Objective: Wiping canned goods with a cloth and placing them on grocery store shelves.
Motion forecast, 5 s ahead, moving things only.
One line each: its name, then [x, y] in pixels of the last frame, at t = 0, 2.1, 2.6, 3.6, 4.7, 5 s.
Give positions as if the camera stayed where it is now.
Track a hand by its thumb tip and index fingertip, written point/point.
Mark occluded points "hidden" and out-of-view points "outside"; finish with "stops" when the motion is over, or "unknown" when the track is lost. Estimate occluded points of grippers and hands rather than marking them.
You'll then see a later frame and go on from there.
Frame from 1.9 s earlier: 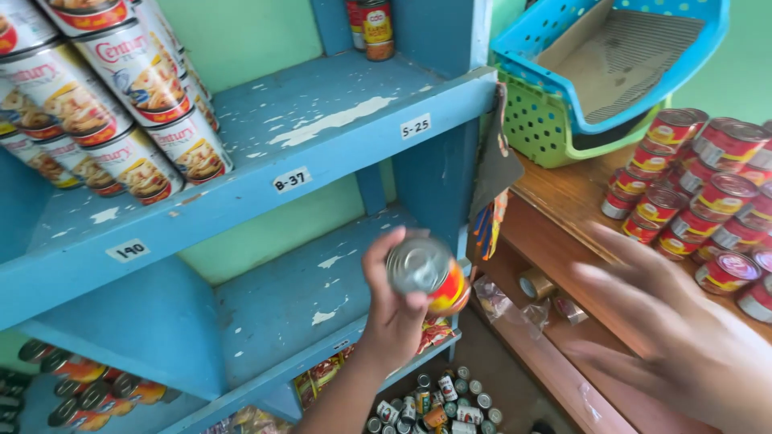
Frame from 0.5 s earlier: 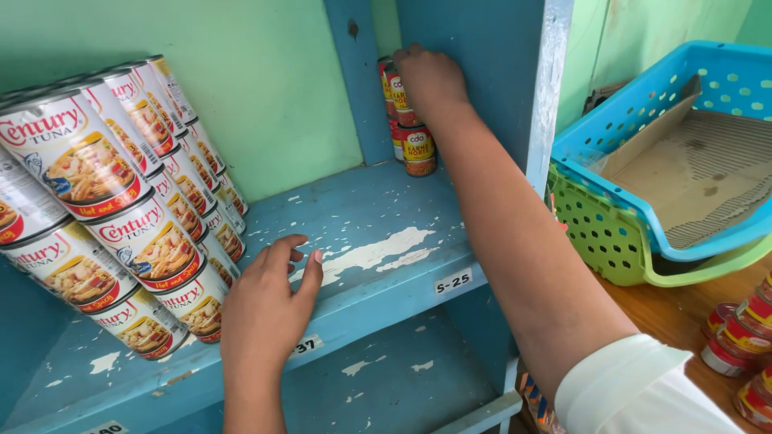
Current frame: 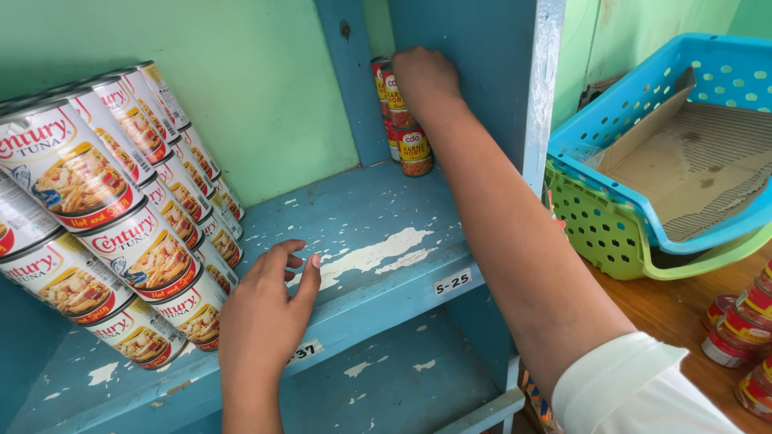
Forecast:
left hand: [313, 263]/[297, 249] outside outside outside outside outside
right hand: [414, 77]/[410, 70] outside unknown

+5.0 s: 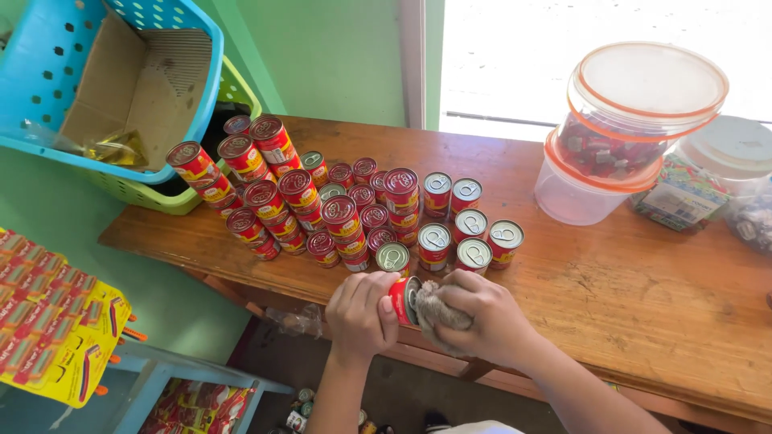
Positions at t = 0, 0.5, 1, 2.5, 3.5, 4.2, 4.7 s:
red and yellow pull-tab can: [401, 301] [394, 323] [356, 309] [335, 342] [213, 430] outside outside
grey-brown cloth: [440, 313] [426, 327] [394, 331] [365, 337] [251, 413] outside outside
left hand: [393, 294]/[398, 272] [381, 310]/[396, 292] [319, 304]/[361, 289] [326, 348]/[311, 314] [189, 431]/[189, 411] outside outside
right hand: [437, 320]/[433, 295] [421, 343]/[415, 313] [383, 355]/[380, 310] [350, 310]/[343, 297] outside/[243, 401] outside outside

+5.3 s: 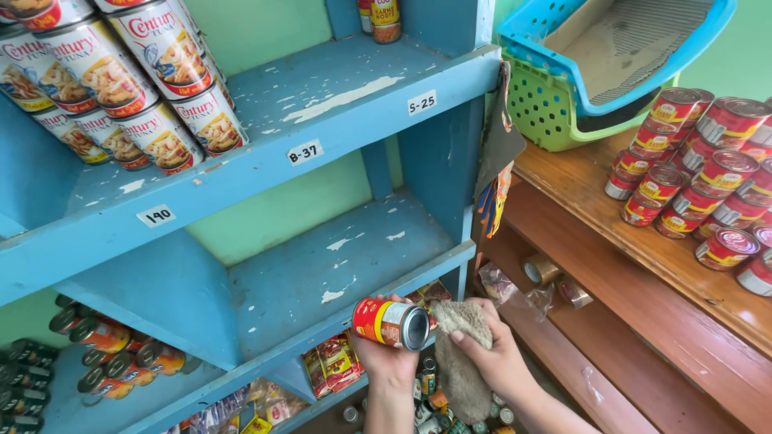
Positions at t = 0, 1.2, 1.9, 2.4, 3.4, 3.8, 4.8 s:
red and yellow pull-tab can: [391, 324] [381, 334] [369, 340] [380, 344] [397, 352] [382, 350] [394, 337]
grey-brown cloth: [463, 352] [413, 350] [404, 396] [412, 400] [445, 361] [433, 378] [443, 352]
left hand: [369, 314]/[374, 298] [351, 320]/[380, 318] [331, 325]/[363, 317] [341, 332]/[368, 323] [365, 338]/[385, 328] [352, 344]/[361, 330] [369, 327]/[376, 317]
right hand: [453, 337]/[449, 317] [416, 374]/[408, 333] [411, 418]/[394, 372] [412, 420]/[395, 383] [440, 380]/[440, 348] [429, 395]/[426, 362] [434, 366]/[444, 340]

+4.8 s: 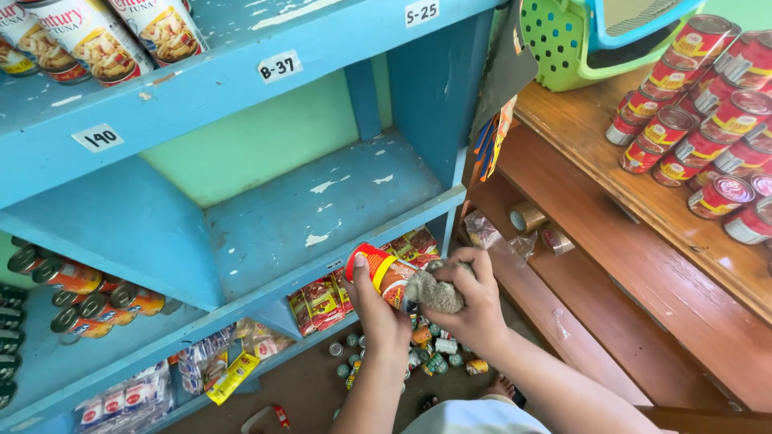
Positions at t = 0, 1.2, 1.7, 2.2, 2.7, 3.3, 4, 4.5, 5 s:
red and yellow pull-tab can: [384, 276] [384, 284] [392, 282] [397, 282] [402, 289] [422, 291] [433, 303] [431, 294] [431, 355]
grey-brown cloth: [434, 291] [426, 321] [437, 310] [447, 308] [436, 293] [451, 304] [452, 312] [454, 301] [481, 326]
left hand: [359, 266]/[366, 257] [352, 267]/[376, 265] [362, 273]/[384, 261] [372, 270]/[379, 260] [380, 286]/[394, 253] [401, 285]/[412, 256] [404, 299]/[417, 268] [424, 290]/[419, 266] [406, 295]/[445, 303]
right hand: [425, 303]/[436, 279] [423, 338]/[419, 307] [432, 332]/[433, 300] [438, 323]/[444, 298] [435, 313]/[431, 277] [444, 320]/[441, 292] [445, 318]/[448, 288] [451, 314]/[447, 280] [472, 342]/[455, 313]

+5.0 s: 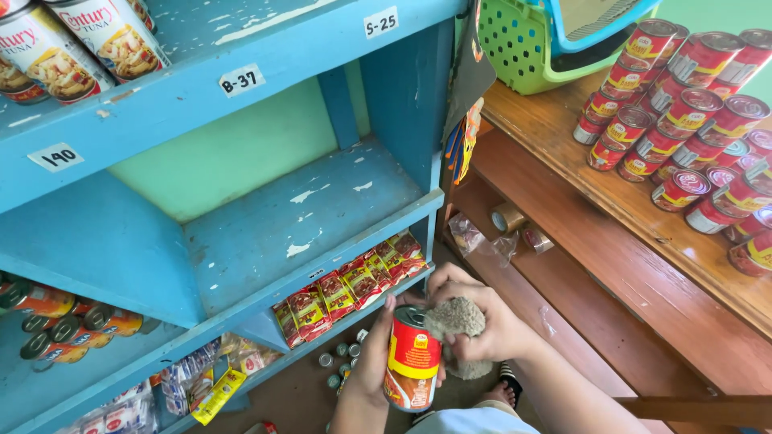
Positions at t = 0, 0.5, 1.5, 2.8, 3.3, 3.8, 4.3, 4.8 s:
red and yellow pull-tab can: [413, 358] [403, 300] [412, 343] [417, 375] [410, 318] [403, 380] [391, 376] [401, 392]
grey-brown cloth: [458, 325] [435, 310] [456, 317] [464, 362] [432, 345] [453, 355] [444, 389] [444, 363]
left hand: [386, 300]/[425, 306] [404, 302]/[388, 283] [380, 286]/[431, 306] [413, 391]/[415, 315] [397, 321]/[402, 290] [386, 325]/[421, 331] [367, 370]/[410, 340] [390, 394]/[407, 370]
right hand: [450, 342]/[432, 315] [426, 330]/[419, 300] [448, 328]/[431, 308] [460, 391]/[447, 357] [422, 365]/[421, 329] [439, 380]/[429, 345] [436, 415]/[423, 389] [437, 369]/[423, 368]

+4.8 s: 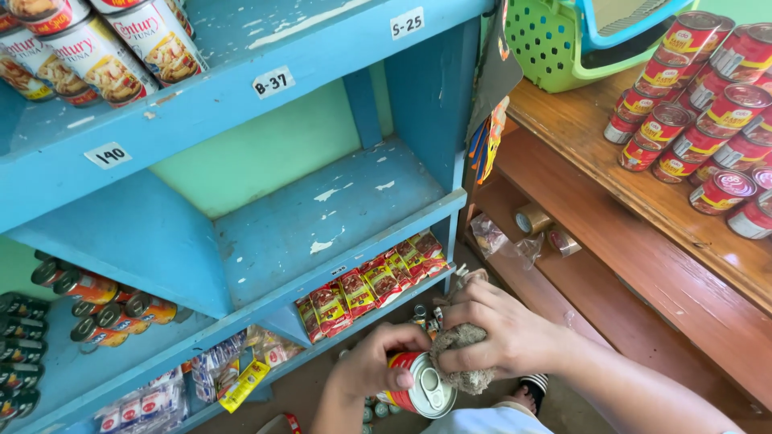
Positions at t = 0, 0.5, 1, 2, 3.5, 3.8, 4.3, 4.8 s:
red and yellow pull-tab can: [420, 383] [405, 360] [414, 355] [392, 331] [402, 317] [401, 314] [400, 300] [392, 301]
grey-brown cloth: [463, 356] [463, 367] [452, 390] [428, 349] [435, 310] [423, 293] [429, 295] [411, 310]
left hand: [410, 384]/[426, 363] [427, 390]/[416, 324] [409, 395]/[402, 339] [388, 349]/[376, 311] [370, 294]/[400, 288] [373, 292]/[401, 285] [365, 288]/[398, 277] [366, 286]/[390, 284]
right hand: [456, 361]/[442, 360] [446, 380]/[443, 362] [442, 387]/[435, 376] [417, 354]/[420, 329] [424, 346]/[413, 317] [413, 319]/[402, 289] [415, 301]/[411, 272] [414, 330]/[396, 312]

